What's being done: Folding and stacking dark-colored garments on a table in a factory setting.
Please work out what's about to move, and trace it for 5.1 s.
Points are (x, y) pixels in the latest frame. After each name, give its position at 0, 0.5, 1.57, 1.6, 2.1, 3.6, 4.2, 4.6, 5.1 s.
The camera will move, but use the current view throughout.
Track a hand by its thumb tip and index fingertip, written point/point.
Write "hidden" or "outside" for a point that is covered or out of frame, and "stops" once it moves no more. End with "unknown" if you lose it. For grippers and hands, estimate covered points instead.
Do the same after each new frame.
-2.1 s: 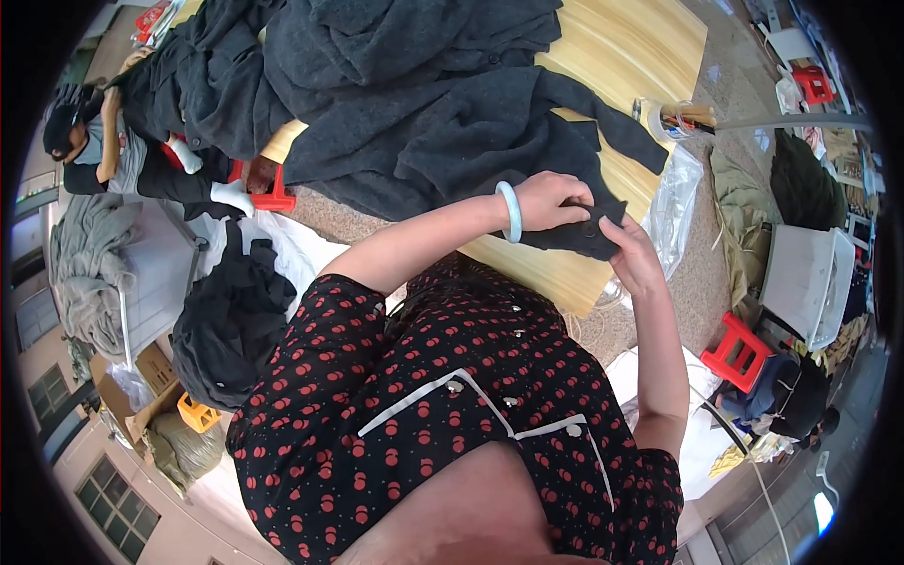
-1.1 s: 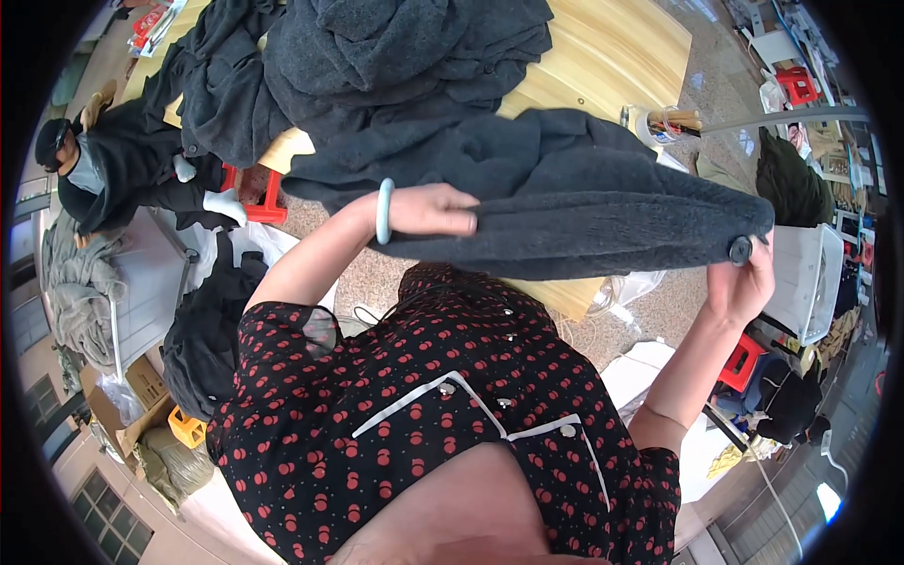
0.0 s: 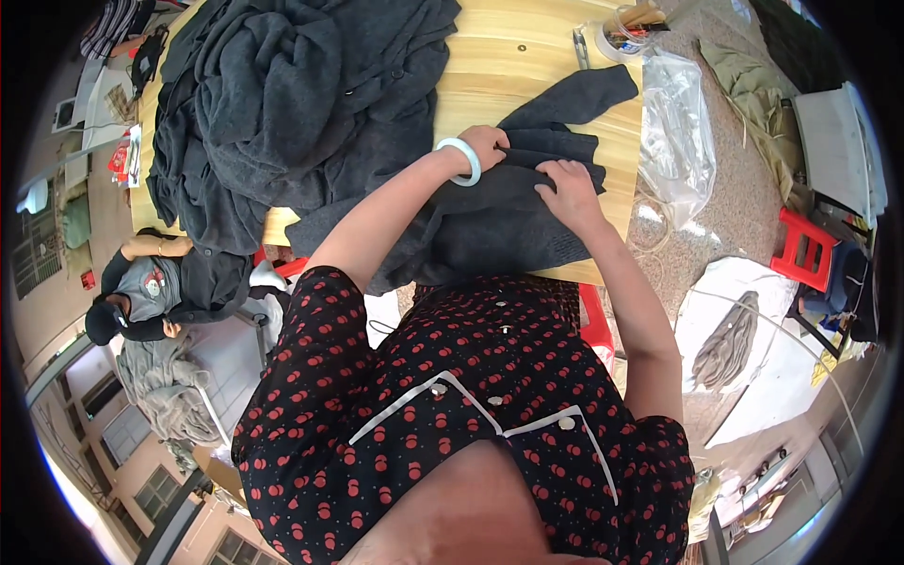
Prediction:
dark gray knit cardigan: (497, 209) (501, 219) (493, 220) (496, 222) (487, 228) (461, 229) (467, 231) (469, 237) (467, 243)
left hand: (506, 154)/(505, 147) (531, 177)/(523, 164) (545, 161)/(535, 151) (545, 161)/(535, 151) (534, 171)/(537, 167) (484, 174)/(474, 170) (485, 167)/(481, 171) (488, 197)/(472, 184) (479, 195)/(481, 181)
right hand: (542, 187)/(543, 168) (538, 195)/(539, 190) (551, 162)/(553, 151) (551, 162)/(553, 152) (558, 167)/(552, 158) (503, 204)/(501, 204) (497, 186)/(498, 175) (500, 192)/(503, 182) (506, 191)/(505, 185)

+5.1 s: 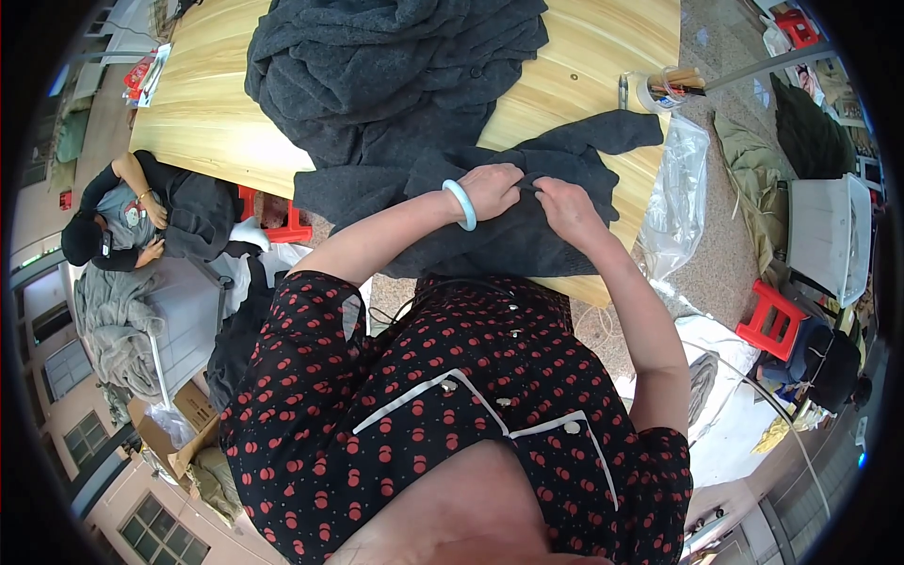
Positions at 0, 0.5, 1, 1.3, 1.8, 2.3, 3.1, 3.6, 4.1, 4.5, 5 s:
dark gray knit cardigan: (492, 233) (491, 222) (484, 224) (481, 219) (470, 222) (486, 221) (488, 239) (486, 235) (483, 241) (495, 270) (287, 375)
left hand: (514, 191)/(516, 179) (510, 178)/(511, 181) (527, 198)/(524, 193) (470, 191)/(470, 185) (481, 206)/(471, 183) (513, 183)/(504, 184) (489, 202)/(488, 195) (485, 197)/(480, 195) (487, 213)/(485, 211) (492, 241)/(497, 242) (202, 443)/(205, 436)
right hand: (542, 192)/(541, 187) (539, 194)/(535, 180) (558, 198)/(554, 186) (553, 188)/(552, 173) (501, 224)/(498, 213) (510, 197)/(507, 187) (503, 200)/(511, 199) (503, 203)/(501, 193) (503, 202)/(501, 188) (501, 213)/(490, 206) (446, 200)/(447, 195)

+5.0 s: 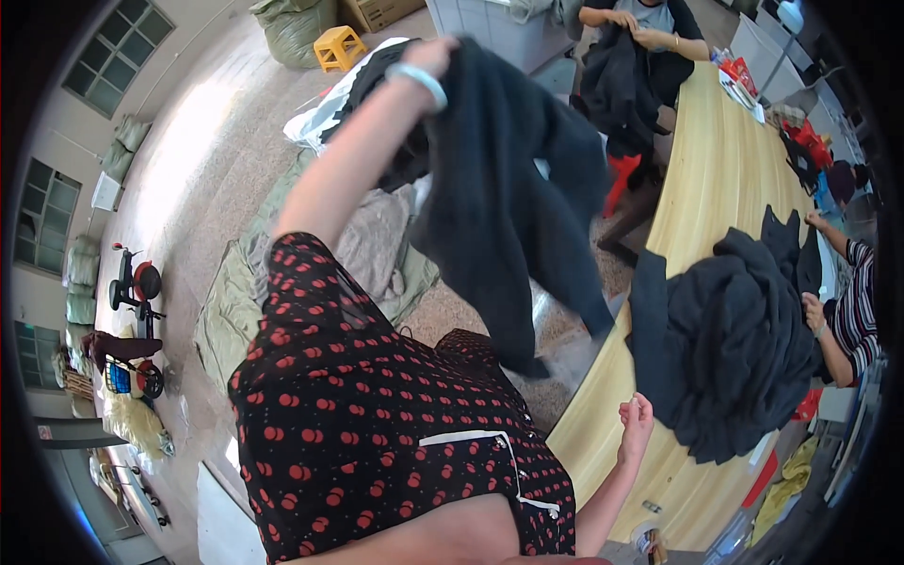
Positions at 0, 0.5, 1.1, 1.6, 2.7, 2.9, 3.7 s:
dark gray knit cardigan: (506, 191) (387, 45) hidden hidden hidden hidden hidden
dark gray knit cardigan: hidden hidden (750, 329) (755, 335) (706, 344) (712, 345) (703, 338)
left hand: (451, 41)/(452, 47) (458, 116)/(439, 121) (601, 271)/(601, 266) (634, 290)/(634, 289) (678, 315)/(676, 331) (668, 311)/(669, 319) (713, 296)/(704, 292)
right hand: (635, 398)/(633, 395) (578, 352)/(577, 349) (693, 397)/(697, 394) (771, 397)/(776, 391) (692, 350)/(698, 349) (665, 344)/(673, 342) (751, 284)/(761, 261)

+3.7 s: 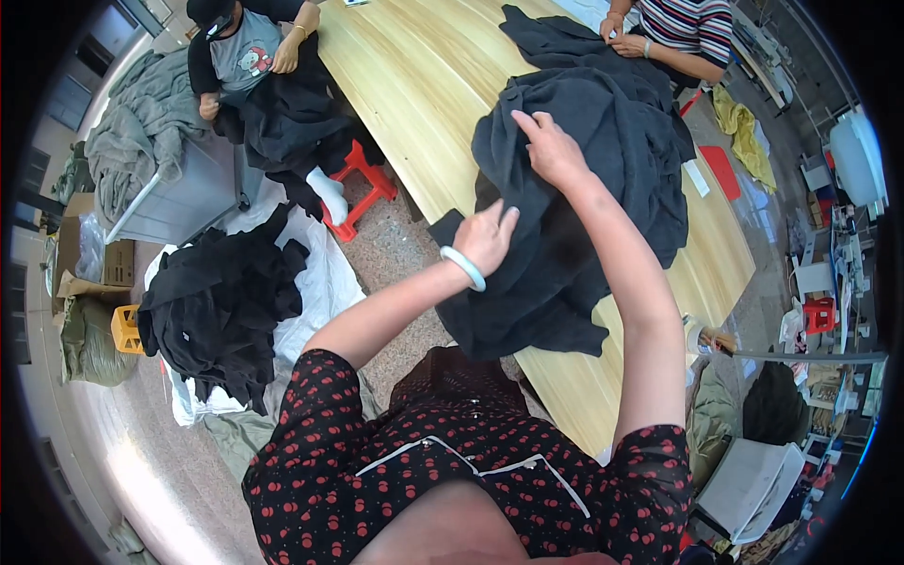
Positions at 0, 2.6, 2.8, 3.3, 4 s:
dark gray knit cardigan: (551, 226) (624, 285) (554, 296) (576, 298) (563, 309)
left hand: (513, 211)/(504, 211) outside (451, 167)/(453, 156) (590, 375)/(609, 360) (615, 321)/(617, 311)
right hand: (534, 139)/(519, 113) (687, 370)/(693, 359) (577, 402)/(574, 398) (600, 419)/(612, 411) (613, 396)/(627, 385)

